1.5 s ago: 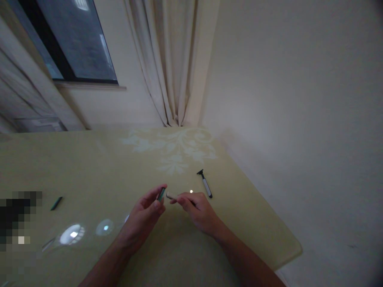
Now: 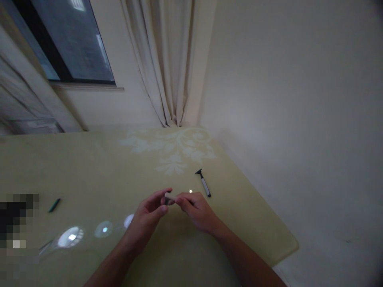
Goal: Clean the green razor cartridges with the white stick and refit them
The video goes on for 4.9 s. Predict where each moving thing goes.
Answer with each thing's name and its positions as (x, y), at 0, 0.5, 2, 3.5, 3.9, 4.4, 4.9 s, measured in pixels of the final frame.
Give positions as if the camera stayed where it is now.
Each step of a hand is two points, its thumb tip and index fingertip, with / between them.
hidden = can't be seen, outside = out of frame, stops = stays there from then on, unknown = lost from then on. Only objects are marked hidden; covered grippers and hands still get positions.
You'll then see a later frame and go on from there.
left hand: (169, 205)/(170, 190) (170, 207)/(170, 193) (168, 207)/(171, 193) (165, 206)/(167, 192) (171, 210)/(173, 195) (158, 204)/(163, 190) (170, 206)/(171, 192)

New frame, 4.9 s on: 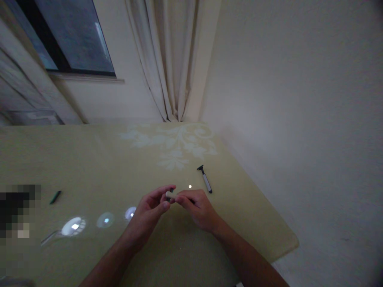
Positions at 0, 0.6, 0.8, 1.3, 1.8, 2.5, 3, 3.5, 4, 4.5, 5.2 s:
green razor cartridge: (169, 196) (163, 196) (163, 196) (163, 199) (163, 204) stops
left hand: (171, 202)/(173, 188) (161, 203)/(166, 187) (161, 204)/(165, 188) (161, 206)/(166, 189) (161, 211)/(165, 193) (161, 213)/(167, 194) (161, 211)/(166, 194) (159, 213)/(167, 194) (159, 213)/(167, 194) (159, 213)/(167, 194) (162, 212)/(164, 194)
right hand: (175, 197)/(169, 206) (174, 200)/(171, 212) (175, 200)/(172, 212) (176, 199)/(169, 209) (177, 201)/(170, 212) (179, 202)/(172, 211) (178, 201)/(171, 211) (179, 201)/(171, 209) (180, 201)/(172, 210) stops

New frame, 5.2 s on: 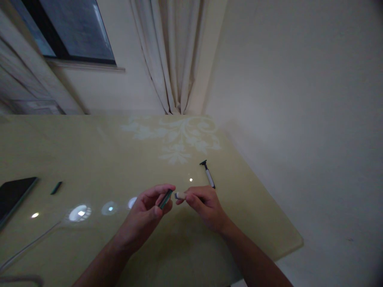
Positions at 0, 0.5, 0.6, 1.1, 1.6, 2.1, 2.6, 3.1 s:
white cleaning stick with dark bristles: (183, 195) (183, 196) (183, 196) (181, 198) (176, 192) (179, 185) stops
green razor cartridge: (165, 199) (168, 203) (167, 206) (171, 207) (168, 196) (167, 190) stops
left hand: (163, 207)/(166, 188) (166, 216)/(170, 190) (168, 220)/(170, 192) (174, 219)/(176, 192) (170, 203)/(172, 186) (167, 198)/(170, 182) (167, 197)/(169, 182) (171, 193)/(171, 181)
right hand: (185, 197)/(174, 204) (187, 197)/(174, 205) (186, 198)/(174, 205) (182, 200)/(174, 208) (180, 192)/(173, 202) (182, 185)/(175, 194) (181, 186)/(173, 195) (179, 185)/(174, 195)

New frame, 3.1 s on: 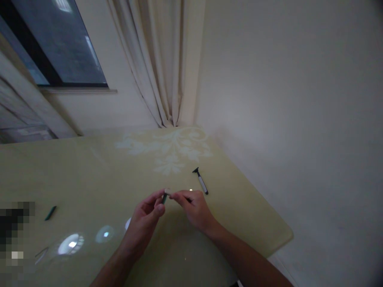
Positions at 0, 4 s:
white cleaning stick with dark bristles: (172, 195) (133, 208)
black and silver razor handle: (202, 182) (132, 194)
green razor cartridge: (195, 169) (128, 190)
left hand: (165, 203)/(165, 191) (142, 209)/(145, 213)
right hand: (172, 193)/(170, 205) (147, 226)/(148, 220)

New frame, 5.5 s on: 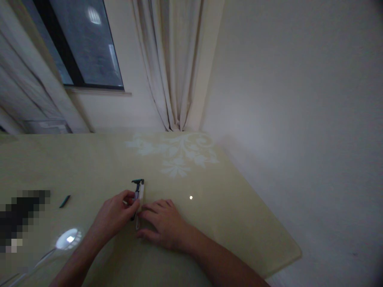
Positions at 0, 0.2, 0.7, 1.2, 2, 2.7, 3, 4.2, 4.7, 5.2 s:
black and silver razor handle: (136, 197) (148, 202) (175, 194) (184, 200) (179, 206) (177, 207) (177, 207) (196, 190) (212, 176) (207, 179)
green razor cartridge: (138, 181) (147, 182) (163, 194) (176, 198) (171, 203) (170, 204) (170, 205) (177, 196) (202, 181) (202, 181)
left hand: (138, 199)/(135, 199) (151, 201)/(152, 201) (162, 208)/(158, 184) (178, 204)/(177, 190) (171, 212)/(173, 198) (171, 214)/(174, 198) (170, 214)/(173, 199) (180, 200)/(176, 190) (202, 183)/(199, 178) (204, 189)/(199, 176)
right hand: (135, 234)/(138, 217) (153, 197)/(153, 191) (170, 198)/(170, 206) (181, 195)/(184, 206) (177, 204)/(176, 213) (177, 207)/(177, 215) (176, 207)/(178, 216) (192, 180)/(186, 191) (211, 165)/(204, 172) (207, 167)/(200, 175)

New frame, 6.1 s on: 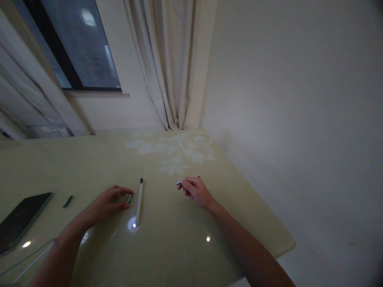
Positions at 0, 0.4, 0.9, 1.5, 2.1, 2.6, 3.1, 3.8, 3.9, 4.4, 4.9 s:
green razor cartridge: (129, 199) (144, 192) (168, 195) (167, 196) (168, 198) (160, 195) (160, 199) stops
black and silver razor handle: (185, 188) (180, 191) (179, 195) (179, 196) (179, 197) (172, 200) (170, 202) stops
left hand: (131, 202)/(133, 194) (146, 194)/(144, 187) (168, 200)/(166, 190) (168, 205)/(167, 193) (168, 206)/(170, 193) (162, 207)/(165, 192) (160, 211)/(165, 195) (160, 211)/(168, 195) (160, 211)/(167, 195) (162, 211)/(165, 195) (166, 211)/(166, 195)
right hand: (180, 180)/(178, 190) (177, 184)/(175, 193) (170, 194)/(173, 198) (169, 199)/(173, 204) (169, 202)/(174, 205) (172, 199)/(168, 215) (171, 201)/(174, 217) (170, 201)/(169, 219) (170, 202)/(169, 220) (167, 204)/(175, 219) (168, 204)/(174, 219)

